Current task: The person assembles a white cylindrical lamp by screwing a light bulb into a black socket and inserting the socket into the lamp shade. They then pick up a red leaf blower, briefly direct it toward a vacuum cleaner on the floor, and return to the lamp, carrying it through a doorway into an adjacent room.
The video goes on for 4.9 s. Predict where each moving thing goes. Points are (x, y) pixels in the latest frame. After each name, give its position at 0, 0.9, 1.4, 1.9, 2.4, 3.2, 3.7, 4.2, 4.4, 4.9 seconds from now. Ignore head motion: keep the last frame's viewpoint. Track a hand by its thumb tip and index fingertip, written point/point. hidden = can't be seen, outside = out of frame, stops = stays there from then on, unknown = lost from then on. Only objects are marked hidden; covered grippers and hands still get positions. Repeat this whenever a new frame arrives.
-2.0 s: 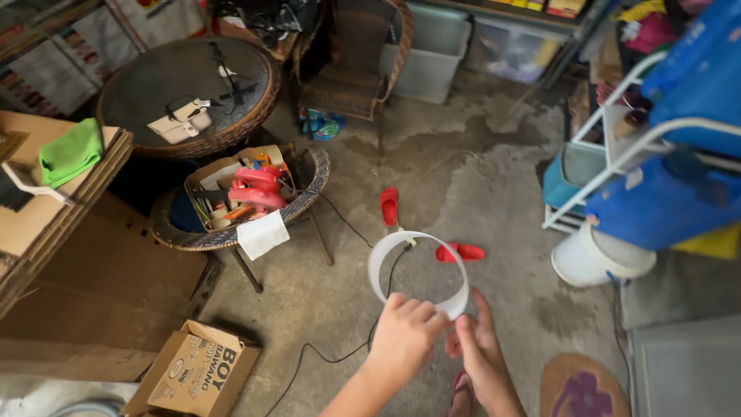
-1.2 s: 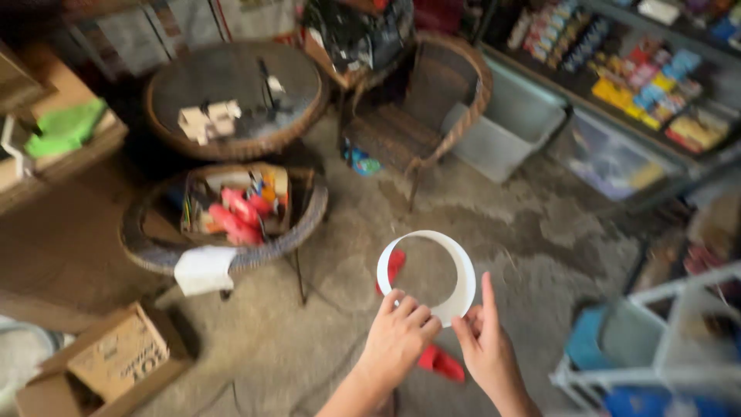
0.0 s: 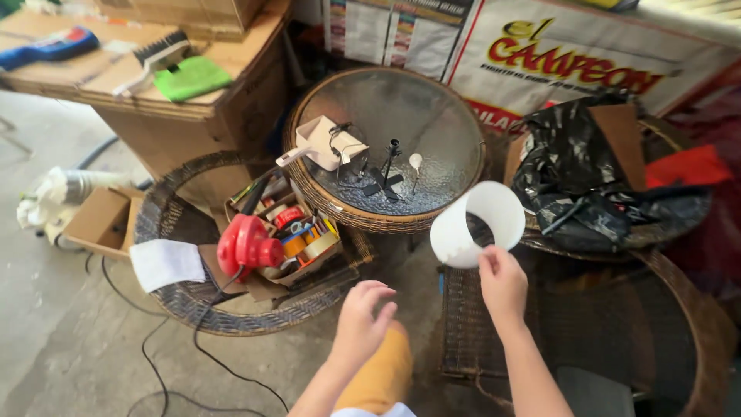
white cylindrical lamp shade: (478, 225) (449, 155) stops
black lamp stand with socket: (386, 177) (386, 177) (386, 177) (386, 177) (389, 167) (390, 164) (392, 157) stops
thin black support rod: hidden hidden hidden (409, 168) (404, 158) (405, 153) (406, 148) stops
left hand: (392, 306)/(389, 295) (385, 194)/(382, 193) (388, 190)/(386, 190) (379, 169)/(378, 167) (390, 161)/(383, 161) (390, 164)/(385, 164) (390, 165)/(383, 165) (375, 196)/(371, 199) (370, 203)/(368, 205) (383, 178)/(388, 179)
right hand: (481, 257)/(486, 254) (460, 166)/(460, 153) (397, 197)/(399, 196) (415, 166)/(414, 166) (411, 154)/(408, 153) (409, 147)/(406, 145) (408, 147)/(405, 138) (404, 201)/(406, 195) (405, 202)/(407, 200) (404, 168)/(401, 168)

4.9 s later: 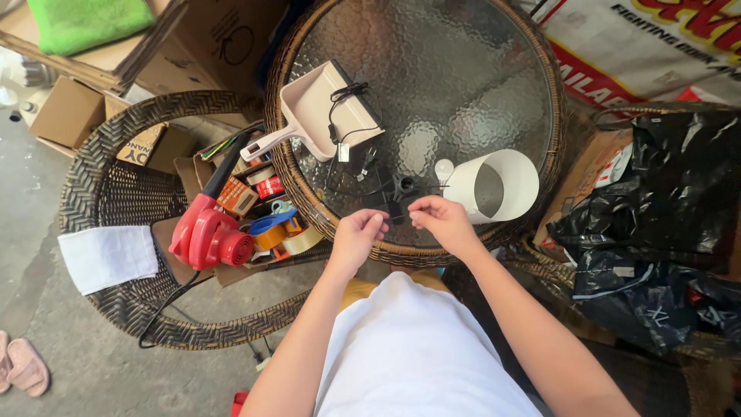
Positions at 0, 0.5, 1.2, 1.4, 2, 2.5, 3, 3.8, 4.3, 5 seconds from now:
black lamp stand with socket: (393, 192) (393, 192) (393, 192) (393, 192) (400, 189) (400, 189) (399, 189) (398, 192) (417, 201) (420, 205)
thin black support rod: (396, 218) (394, 219) (391, 220) (391, 214) (391, 197) (393, 197) hidden hidden hidden (394, 199)
left hand: (381, 218)/(389, 217) (388, 204)/(391, 196) (389, 205)/(389, 197) (389, 207)/(377, 195) (390, 202)/(370, 188) (393, 202)/(378, 193) (395, 196)/(384, 187) (394, 197)/(396, 199) (421, 212)/(426, 215) (411, 214)/(407, 217)
right hand: (414, 215)/(410, 208) (398, 234)/(392, 228) (400, 225)/(391, 222) (411, 220)/(402, 216) (413, 218)/(405, 214) (413, 219)/(404, 216) (420, 220)/(421, 218) (420, 223)/(425, 224) (439, 226)/(441, 231) (426, 240)/(432, 243)

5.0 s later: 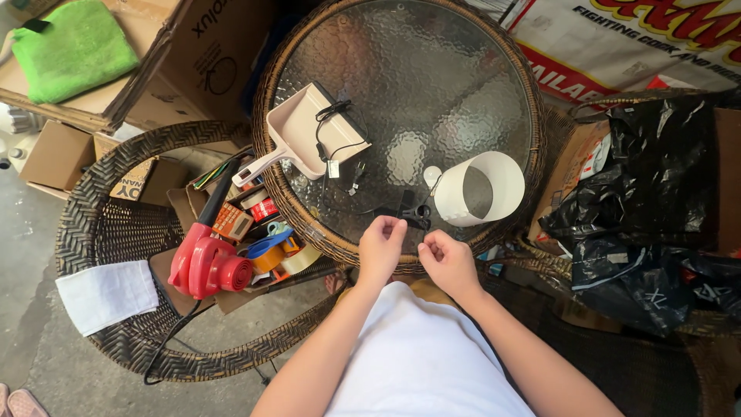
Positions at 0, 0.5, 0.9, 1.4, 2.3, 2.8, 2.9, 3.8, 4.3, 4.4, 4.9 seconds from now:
white cylindrical lamp shade: (478, 189) (478, 189) (478, 189) (478, 189) (478, 189) (478, 189) (478, 189) (496, 174) (486, 158) (497, 158) (506, 161)
thin black support rod: (424, 235) (413, 235) (427, 223) (427, 222) (426, 217) hidden hidden hidden (431, 227) stops
left hand: (403, 223)/(400, 225) (390, 223)/(389, 219) (393, 213)/(393, 215) (398, 209)/(396, 212) (340, 176)/(360, 181) (389, 207)/(381, 206) (370, 205)/(362, 202) (376, 198)/(374, 193) (393, 208)/(391, 203) (384, 214)/(384, 210) (379, 212)/(378, 208)
right hand: (420, 246)/(426, 249) (411, 239)/(415, 238) (428, 227)/(431, 229) (427, 226)/(430, 225) (426, 221)/(430, 221) (449, 212)/(445, 216) (460, 219)/(467, 218) (468, 185)/(473, 175) (438, 181)/(438, 167) (436, 183)/(435, 168) (416, 189)/(408, 169)

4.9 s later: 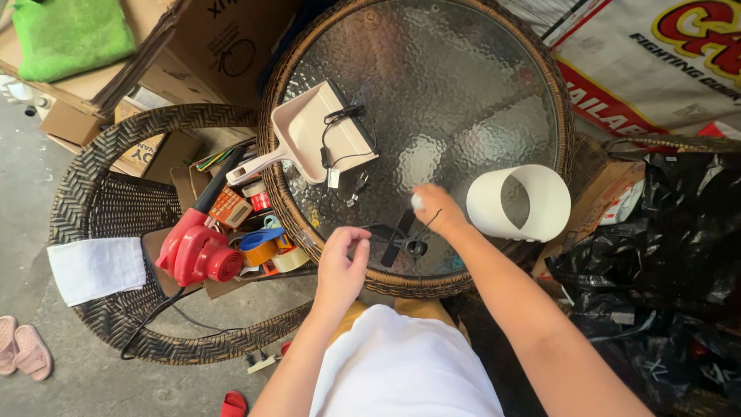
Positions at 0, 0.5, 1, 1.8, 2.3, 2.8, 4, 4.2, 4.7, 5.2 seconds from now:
black lamp stand with socket: (403, 241) (415, 238) (411, 241) (408, 242) (407, 244) (403, 246) (397, 254) (396, 253) (393, 257) (392, 258)
white light bulb: (418, 202) (411, 262) (382, 273) (386, 271) (391, 270) (401, 263) (408, 257) (408, 256) (409, 255) (412, 252)
left hand: (364, 243)/(364, 237) (410, 268)/(406, 237) (412, 260)/(408, 241) stops
right hand: (416, 211)/(412, 189) (429, 264)/(426, 233) (406, 282)/(413, 234) (415, 273)/(402, 239) (415, 278)/(407, 233) (417, 271)/(422, 241) (409, 269)/(432, 245) (407, 270)/(427, 245) (413, 275)/(415, 241) (413, 269)/(416, 240)

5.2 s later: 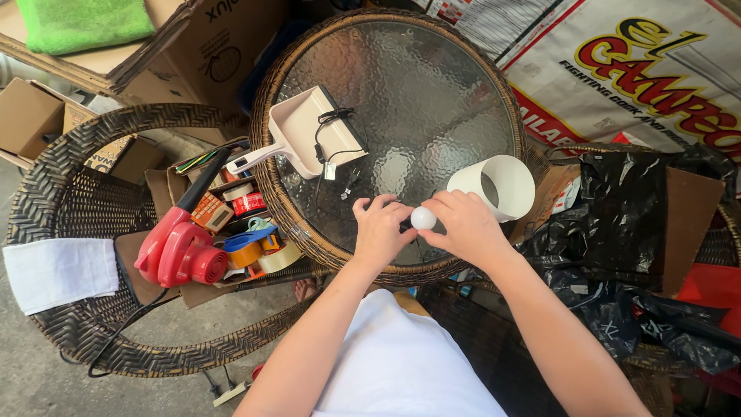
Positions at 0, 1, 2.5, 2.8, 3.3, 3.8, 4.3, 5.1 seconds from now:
white cylindrical lamp shade: (492, 188) (492, 191) (448, 221) (405, 224) (437, 220) (420, 218) (417, 222) (417, 224)
left hand: (413, 233)/(413, 214) (381, 210)/(386, 193) (385, 178)/(400, 179) (389, 174)/(393, 180) (410, 171)/(425, 176) (394, 182)/(406, 183) (394, 186)/(404, 188) (367, 197)/(376, 196)
right hand: (423, 235)/(425, 208) (509, 226)/(510, 214) (456, 273)/(453, 256) (563, 234)/(552, 227) (469, 206)/(457, 198) (453, 205)/(444, 200) (449, 212)/(441, 213) (445, 211)/(436, 215)

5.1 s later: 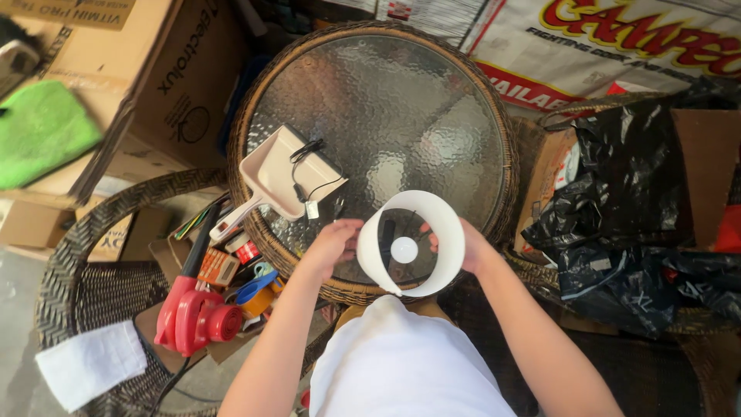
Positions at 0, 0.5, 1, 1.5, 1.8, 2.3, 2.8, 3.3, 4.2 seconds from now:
left hand: (353, 229)/(364, 224) (349, 254)/(363, 246) (355, 255)/(362, 245) (359, 257)/(366, 253) (359, 254)/(364, 254) (364, 267)/(375, 264) (405, 298)/(408, 281) (408, 296)/(409, 292) (408, 297)/(407, 291)
right hand: (435, 224)/(428, 230) (438, 219)/(432, 224) (439, 217)/(433, 221) (439, 214)/(435, 220) (435, 218)/(431, 223) (437, 230)/(427, 225) (430, 283)/(420, 272) (429, 283)/(420, 269) (435, 276)/(420, 266)

